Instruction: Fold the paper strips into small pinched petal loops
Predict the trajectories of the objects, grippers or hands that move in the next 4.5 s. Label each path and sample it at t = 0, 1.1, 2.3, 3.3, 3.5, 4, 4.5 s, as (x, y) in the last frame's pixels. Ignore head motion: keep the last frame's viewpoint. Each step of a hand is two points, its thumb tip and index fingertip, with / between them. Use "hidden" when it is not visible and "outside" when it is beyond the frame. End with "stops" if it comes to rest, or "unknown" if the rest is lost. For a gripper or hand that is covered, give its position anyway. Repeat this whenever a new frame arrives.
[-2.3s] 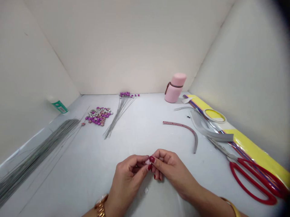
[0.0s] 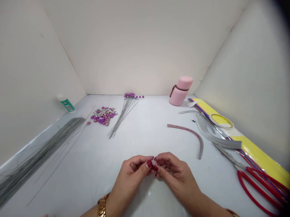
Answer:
small pink patterned paper petal: (154, 162) (152, 163) (152, 162) (153, 164) (153, 166) (156, 170) (155, 168)
left hand: (154, 163)/(156, 160) (152, 160)/(154, 160) (152, 165)/(157, 162) (153, 166)/(154, 167) (154, 167)/(154, 169) (157, 171)/(157, 172) (154, 168)/(154, 170)
right hand: (155, 166)/(154, 163) (152, 167)/(152, 168) (154, 164)/(153, 172) (155, 165)/(154, 172) (155, 164)/(153, 173) (160, 169)/(162, 179) (156, 166)/(156, 171)

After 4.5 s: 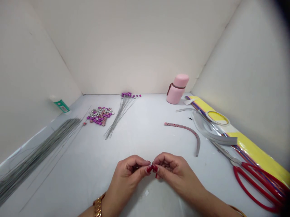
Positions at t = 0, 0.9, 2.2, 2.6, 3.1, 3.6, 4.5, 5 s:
small pink patterned paper petal: (151, 167) (150, 170) (150, 165) (150, 169) (151, 166) (148, 161) (149, 160) (149, 167)
left hand: (151, 167)/(150, 170) (154, 173)/(152, 173) (152, 168)/(150, 169) (153, 170)/(152, 171) (154, 173)/(154, 167) (147, 164)/(151, 156) (152, 163)/(152, 157) (153, 168)/(154, 163)
right hand: (153, 166)/(153, 170) (152, 162)/(154, 169) (152, 159)/(154, 168) (153, 165)/(154, 172) (153, 161)/(156, 169) (153, 158)/(152, 168) (151, 162)/(153, 169) (150, 162)/(154, 170)

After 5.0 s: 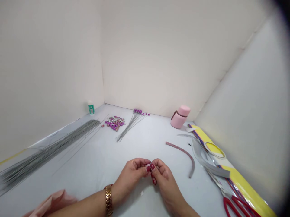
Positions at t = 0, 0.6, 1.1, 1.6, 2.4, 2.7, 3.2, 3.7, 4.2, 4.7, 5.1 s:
left hand: (153, 166)/(154, 165) (154, 167)/(154, 166) (152, 168)/(154, 165) (153, 165)/(152, 166) (150, 165)/(149, 168) (151, 165)/(152, 166) (152, 170)/(154, 172) (148, 164)/(150, 164) (150, 167)/(152, 167) (153, 167)/(151, 171) (151, 169)/(153, 169)
right hand: (151, 163)/(152, 171) (154, 163)/(152, 173) (153, 163)/(153, 173) (153, 165)/(152, 174) (151, 168)/(150, 176) (151, 164)/(152, 173) (152, 162)/(153, 171) (151, 166)/(148, 162) (152, 165)/(151, 170) stops

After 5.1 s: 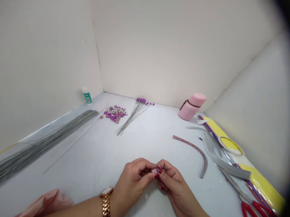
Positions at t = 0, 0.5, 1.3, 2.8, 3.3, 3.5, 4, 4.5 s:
left hand: (158, 172)/(159, 172) (157, 168)/(157, 167) (159, 171)/(163, 172) (154, 168)/(158, 166) (152, 171)/(156, 174) (152, 172)/(155, 176) (156, 167)/(158, 168) (154, 169)/(159, 168)
right hand: (157, 168)/(160, 175) (158, 172)/(155, 179) (158, 166)/(160, 174) (157, 170)/(152, 165) (160, 172)/(153, 167) (160, 173)/(153, 168) (160, 170)/(153, 163) (159, 171)/(153, 164)

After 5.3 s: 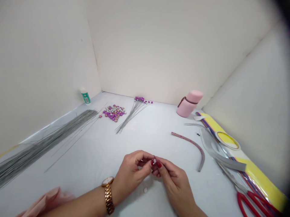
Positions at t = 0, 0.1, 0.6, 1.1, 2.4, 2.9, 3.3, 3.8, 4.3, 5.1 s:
left hand: (154, 163)/(157, 163) (153, 161)/(158, 160) (153, 164)/(159, 162) (151, 167)/(157, 171) (151, 164)/(157, 163) (151, 165)/(155, 165) (151, 165)/(155, 169) (153, 163)/(158, 164) (152, 164)/(159, 163) (151, 166)/(155, 168)
right hand: (159, 164)/(152, 158) (159, 164)/(152, 160) (158, 164)/(154, 164) (158, 168)/(153, 166) (158, 164)/(153, 161) (157, 166)/(153, 163) (159, 167)/(154, 166) (159, 166)/(153, 158) (158, 164)/(153, 159) (157, 166)/(151, 162)

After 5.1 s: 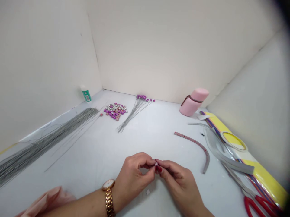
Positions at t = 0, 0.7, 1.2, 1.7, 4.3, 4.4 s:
left hand: (154, 167)/(158, 170) (156, 165)/(162, 164) (155, 167)/(160, 167) (154, 166)/(159, 168) (113, 123)/(116, 116) (118, 129)/(125, 124)
right hand: (160, 168)/(154, 163) (164, 168)/(156, 160) (162, 167)/(156, 163) (163, 167)/(156, 163) (157, 165)/(152, 173) (158, 165)/(153, 173)

